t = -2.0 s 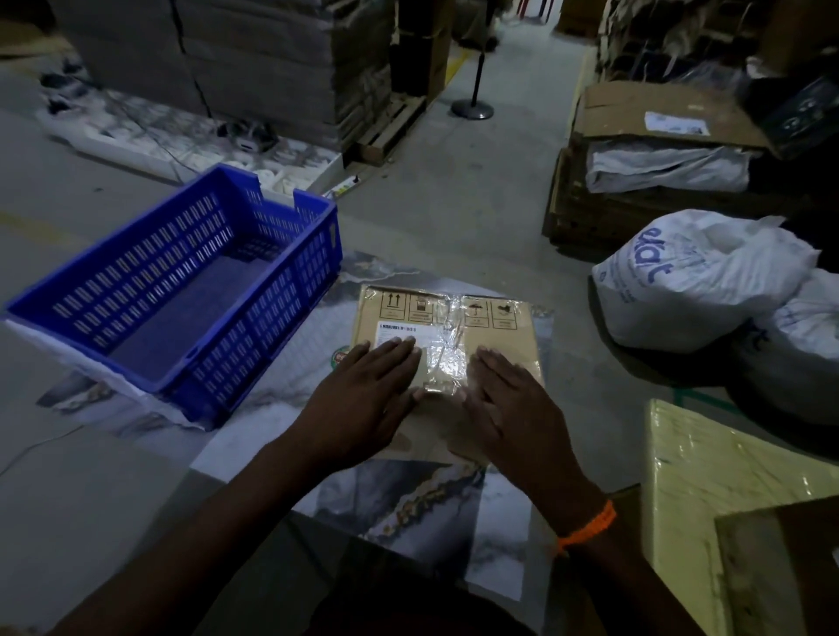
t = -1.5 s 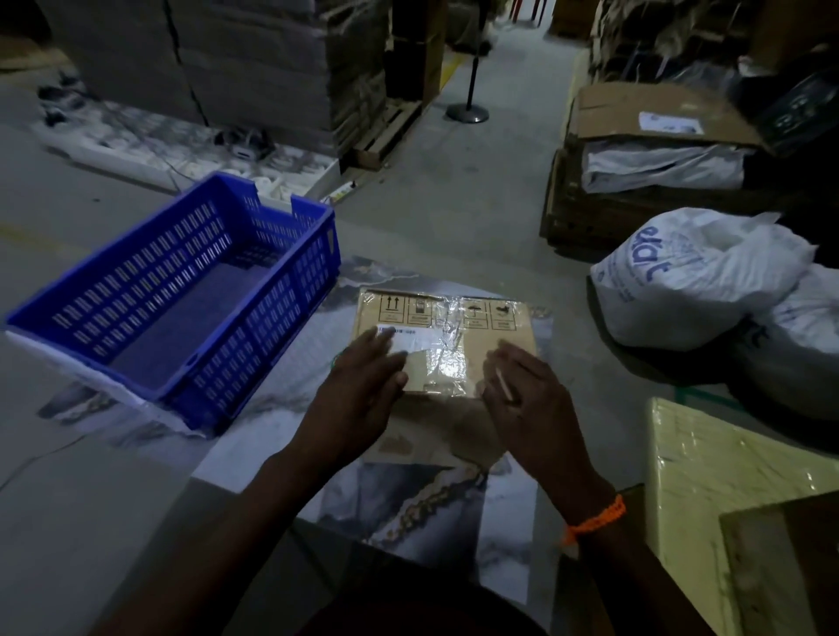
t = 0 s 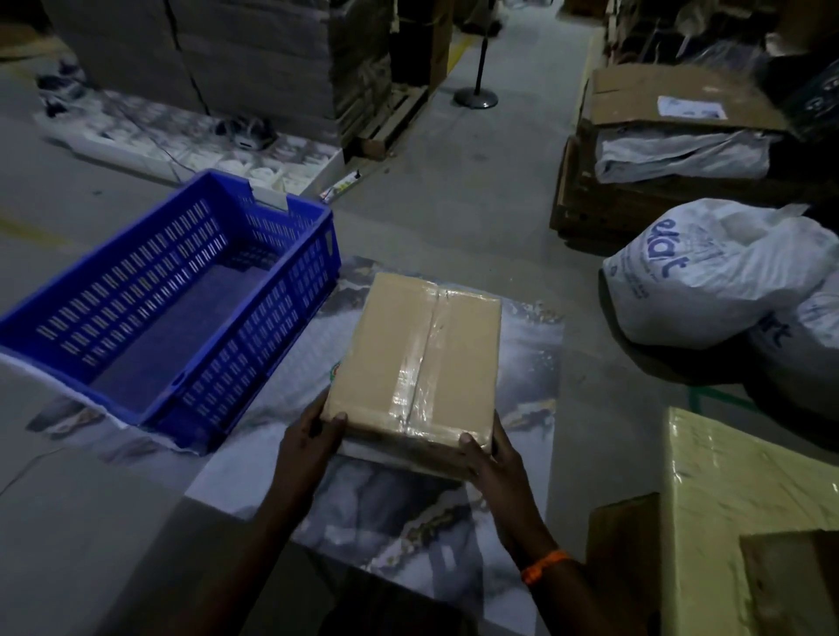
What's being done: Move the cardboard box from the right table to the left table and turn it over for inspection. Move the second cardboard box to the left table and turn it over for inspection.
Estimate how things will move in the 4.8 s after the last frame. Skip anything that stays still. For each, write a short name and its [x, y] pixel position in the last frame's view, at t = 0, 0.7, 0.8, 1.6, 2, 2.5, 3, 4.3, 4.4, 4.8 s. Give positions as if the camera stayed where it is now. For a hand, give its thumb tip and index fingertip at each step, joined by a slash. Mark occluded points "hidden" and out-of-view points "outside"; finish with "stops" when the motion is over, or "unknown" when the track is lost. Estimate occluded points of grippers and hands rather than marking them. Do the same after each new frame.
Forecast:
tan cardboard box with clear tape: [417, 370] [372, 298] [369, 297] [377, 286] stops
left hand: [342, 413]/[339, 388] [297, 310]/[296, 306] [295, 308]/[296, 310] [382, 426]/[374, 418] outside/[504, 614] outside outside outside outside outside/[387, 610]
right hand: [460, 434]/[478, 404] [388, 339]/[420, 313] [382, 336]/[414, 313] [432, 434]/[464, 404] outside outside outside unknown

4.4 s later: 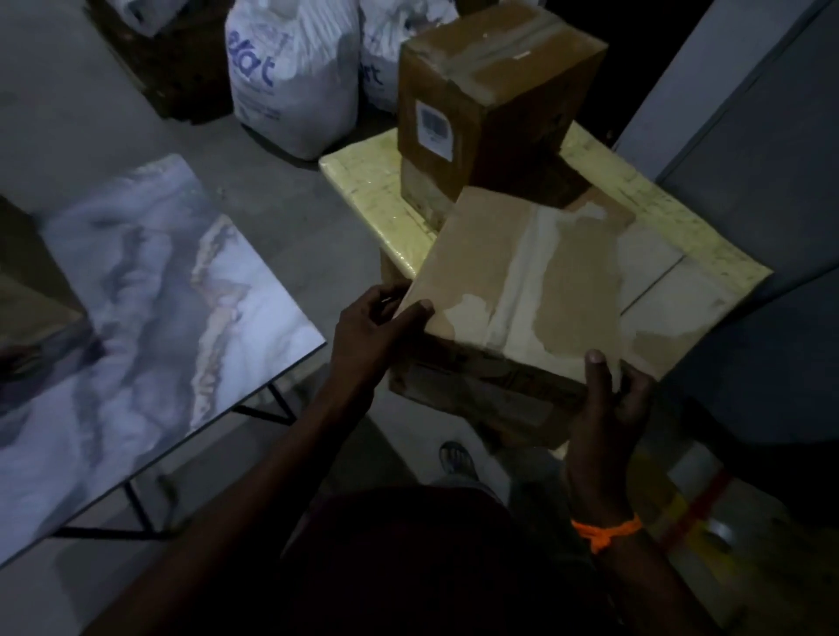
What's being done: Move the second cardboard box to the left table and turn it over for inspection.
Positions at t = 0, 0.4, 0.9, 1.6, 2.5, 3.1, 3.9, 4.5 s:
PICO cardboard box with torn patches and barcode label: [514, 308] [240, 332] [120, 369] [141, 364] [84, 200] [107, 236] [108, 256] [173, 329]
left hand: [428, 304]/[417, 287] [103, 403]/[81, 374] [43, 480]/[13, 469] [22, 372]/[10, 380] outside [1, 312]/[4, 316] outside [97, 408]/[34, 403]
right hand: [593, 359]/[608, 358] [311, 360]/[325, 342] [200, 386]/[201, 367] [174, 281]/[178, 269] [136, 102]/[124, 98] [171, 167]/[177, 167] [103, 161]/[98, 154] [194, 242]/[179, 231]

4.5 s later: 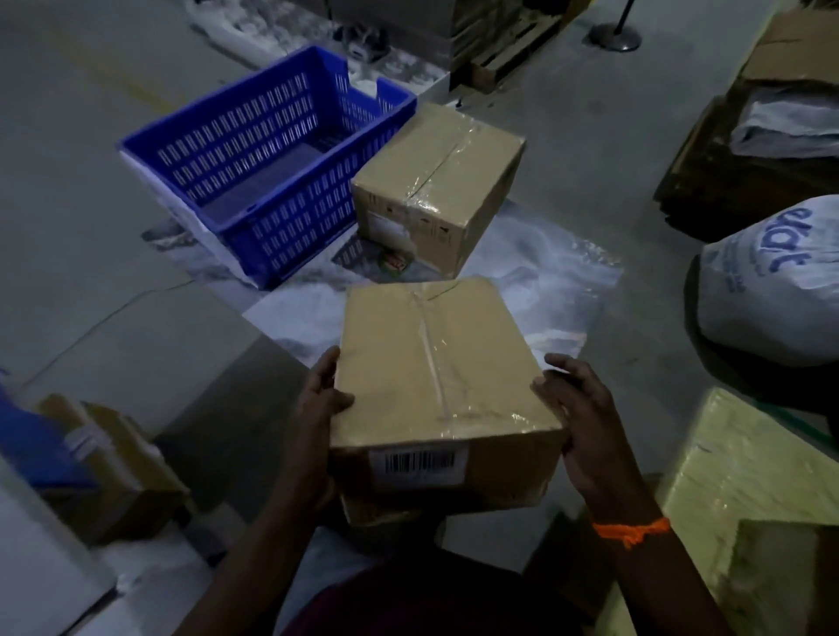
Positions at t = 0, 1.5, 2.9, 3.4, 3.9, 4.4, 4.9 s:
PICO cardboard box with torn patches and barcode label: [443, 391] [476, 367] [514, 312] [513, 367] [431, 303] [401, 283] [457, 340]
left hand: [349, 392]/[344, 345] [362, 293]/[376, 298] [423, 279]/[422, 254] [414, 307]/[412, 308] [321, 279]/[304, 267] [331, 252]/[305, 240] [370, 347]/[350, 314]
right hand: [536, 381]/[540, 364] [594, 294]/[575, 293] [648, 293]/[613, 290] [659, 344]/[634, 346] [495, 319]/[512, 282] [497, 311]/[518, 305] [567, 355]/[576, 336]

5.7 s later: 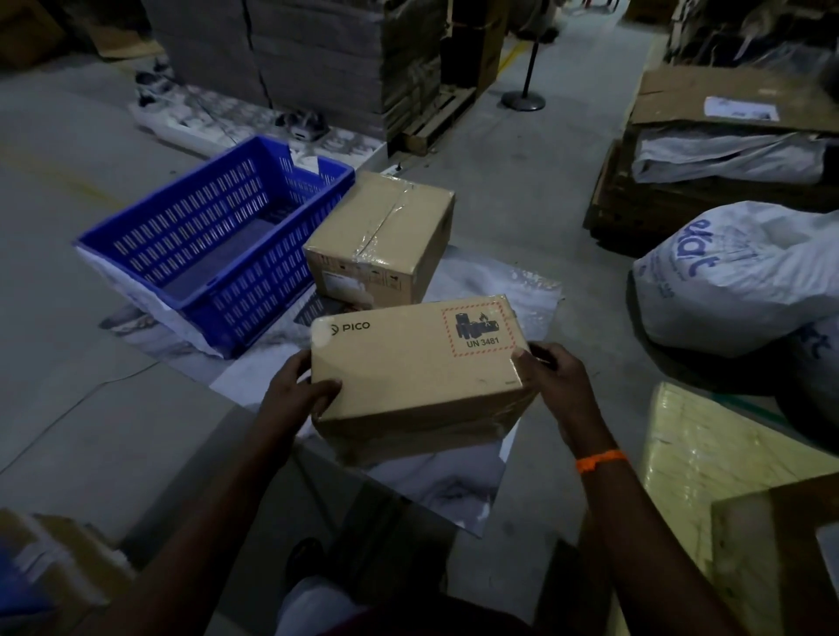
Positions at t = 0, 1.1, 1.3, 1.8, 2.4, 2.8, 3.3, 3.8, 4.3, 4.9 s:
PICO cardboard box with torn patches and barcode label: [419, 375] [425, 407] [425, 407] [431, 388] [431, 376] [434, 373] [432, 373] [427, 375] [426, 369] [437, 351]
left hand: [338, 375]/[324, 347] [335, 417]/[336, 431] [341, 379]/[330, 370] [329, 333]/[328, 326] [325, 392]/[330, 391] [394, 378]/[392, 339] [417, 380]/[413, 349] [386, 369]/[376, 323] [388, 367]/[377, 322] [334, 327]/[325, 331]
right hand: [517, 352]/[521, 346] [527, 415]/[537, 447] [507, 379]/[507, 378] [530, 320]/[518, 313] [536, 385]/[537, 372] [455, 371]/[456, 335] [430, 370]/[429, 339] [462, 365]/[476, 326] [458, 361]/[476, 323] [535, 314]/[539, 319]

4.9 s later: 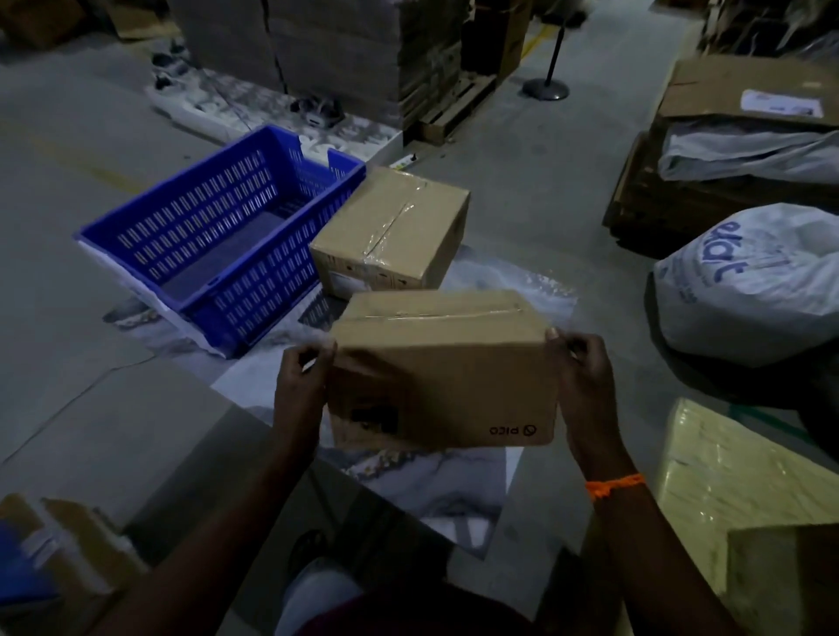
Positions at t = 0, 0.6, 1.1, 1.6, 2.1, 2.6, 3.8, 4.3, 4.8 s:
PICO cardboard box with torn patches and barcode label: [443, 370] [442, 400] [443, 400] [441, 402] [443, 402] [443, 399] [447, 384] [451, 397] [449, 396]
left hand: [334, 343]/[326, 342] [396, 419]/[382, 382] [428, 391]/[425, 361] [406, 403]/[390, 360] [408, 425]/[393, 383] [418, 478]/[408, 427] [316, 346]/[335, 349] [325, 400]/[334, 406] [436, 389]/[437, 354]
right hand: [551, 335]/[556, 338] [480, 411]/[501, 381] [442, 382]/[449, 350] [472, 384]/[502, 352] [472, 411]/[497, 379] [460, 465]/[471, 426] [585, 360]/[567, 366] [579, 409]/[562, 430] [450, 385]/[459, 350]

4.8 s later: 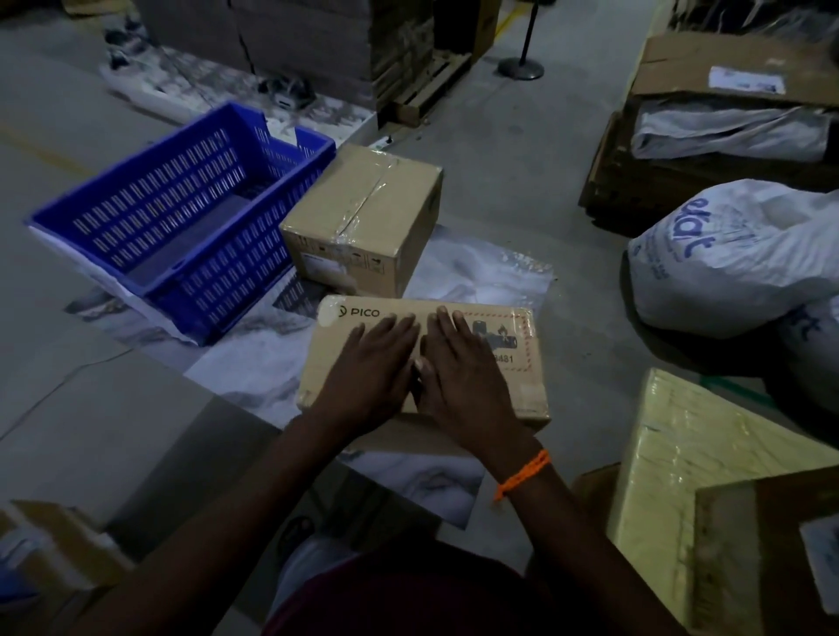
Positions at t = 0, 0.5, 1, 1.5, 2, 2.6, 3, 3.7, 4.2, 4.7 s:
PICO cardboard box with torn patches and barcode label: [423, 370] [424, 369] [425, 368] [423, 370] [433, 375] [421, 334] [416, 332] [436, 338] stops
left hand: [410, 363]/[411, 329] [412, 364]/[411, 335] [371, 386]/[359, 340] [374, 385]/[340, 327] [376, 363]/[334, 315] [370, 295]/[368, 275] [380, 282]/[365, 244] [419, 323]/[414, 289] [421, 332]/[413, 302] [392, 360]/[383, 322]
right hand: [423, 357]/[432, 324] [424, 361]/[431, 330] [479, 389]/[503, 351] [476, 382]/[512, 342] [542, 382]/[525, 378] [461, 330]/[477, 299] [479, 324]/[503, 310] [434, 313]/[446, 280] [435, 320]/[442, 291] [489, 346]/[501, 312]

